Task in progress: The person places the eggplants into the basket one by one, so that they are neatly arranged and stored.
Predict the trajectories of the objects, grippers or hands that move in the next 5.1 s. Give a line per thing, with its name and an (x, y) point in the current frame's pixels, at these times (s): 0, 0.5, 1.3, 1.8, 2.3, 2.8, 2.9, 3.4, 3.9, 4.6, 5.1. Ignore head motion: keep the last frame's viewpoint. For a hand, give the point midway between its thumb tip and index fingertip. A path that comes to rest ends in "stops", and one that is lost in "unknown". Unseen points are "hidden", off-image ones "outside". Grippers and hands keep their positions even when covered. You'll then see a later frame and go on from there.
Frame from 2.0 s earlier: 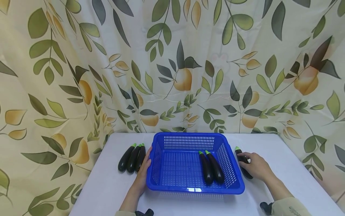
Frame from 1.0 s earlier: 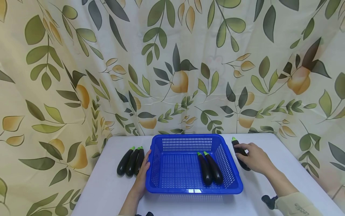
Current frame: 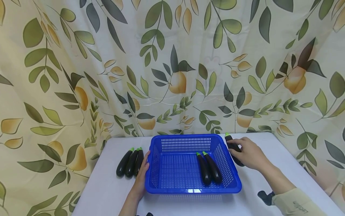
dark purple eggplant with green stem: (234, 151) (229, 151) (220, 153) (213, 154) (207, 155) (202, 157) (201, 158) (198, 160) (195, 162) (192, 164) (191, 165)
right hand: (235, 147) (229, 147) (220, 149) (215, 150) (208, 152) (203, 155) (202, 155) (200, 158) (197, 161) (193, 164) (193, 167)

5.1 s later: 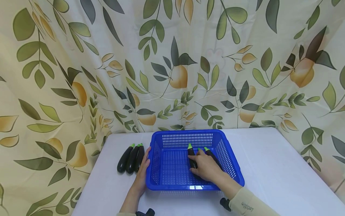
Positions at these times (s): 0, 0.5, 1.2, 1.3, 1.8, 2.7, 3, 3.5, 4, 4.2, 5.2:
right hand: (195, 163) (195, 165) (196, 164) (196, 164) (197, 164) (197, 162) (198, 160) (203, 154) (209, 150) (212, 149) (229, 147)

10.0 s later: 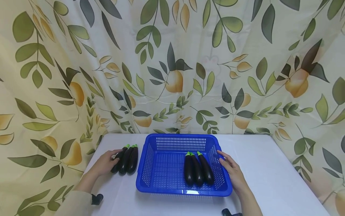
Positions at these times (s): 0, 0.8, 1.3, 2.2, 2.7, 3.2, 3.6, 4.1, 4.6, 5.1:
dark purple eggplant with green stem: (119, 160) (118, 158) (117, 153) (124, 148) (130, 147) (137, 147) (143, 150) (152, 152) (160, 155) (166, 158)
left hand: (127, 154) (127, 155) (125, 152) (134, 147) (139, 147) (146, 148) (152, 149) (160, 152) (168, 155) (175, 157)

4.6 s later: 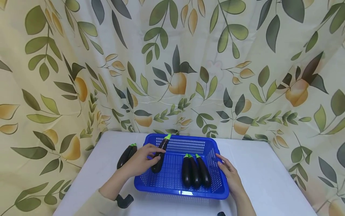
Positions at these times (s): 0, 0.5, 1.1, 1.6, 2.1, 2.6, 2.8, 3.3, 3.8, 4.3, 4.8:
dark purple eggplant with green stem: (161, 154) (166, 158) (172, 162) (176, 164) (177, 166) (177, 170) stops
left hand: (168, 155) (174, 158) (181, 163) (185, 165) (187, 168) (187, 171) (187, 171) (188, 172) (188, 172) (188, 169) (186, 166)

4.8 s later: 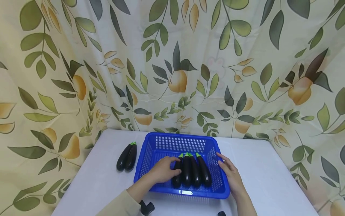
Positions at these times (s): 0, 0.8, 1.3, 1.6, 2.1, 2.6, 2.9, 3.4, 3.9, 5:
left hand: (186, 165) (178, 157) (170, 152) (164, 149) (154, 147) (146, 145) (142, 146) (136, 147) (133, 150) (134, 153)

